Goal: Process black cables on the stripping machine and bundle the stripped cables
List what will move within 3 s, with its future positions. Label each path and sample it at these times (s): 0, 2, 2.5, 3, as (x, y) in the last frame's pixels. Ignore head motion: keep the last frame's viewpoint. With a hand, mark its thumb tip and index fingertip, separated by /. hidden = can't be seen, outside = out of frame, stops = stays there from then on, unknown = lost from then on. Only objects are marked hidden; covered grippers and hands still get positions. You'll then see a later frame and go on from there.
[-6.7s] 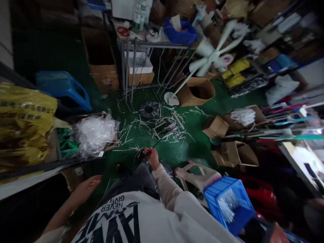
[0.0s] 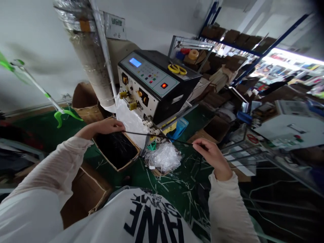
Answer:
long black cable: (158, 136) hidden (166, 166) (163, 168)
yellow-handled scissors: (176, 68) (218, 169) (188, 200) (180, 192)
right hand: (193, 146)/(191, 146) (215, 165)/(207, 158) (187, 201)/(177, 192) (177, 192)/(171, 190)

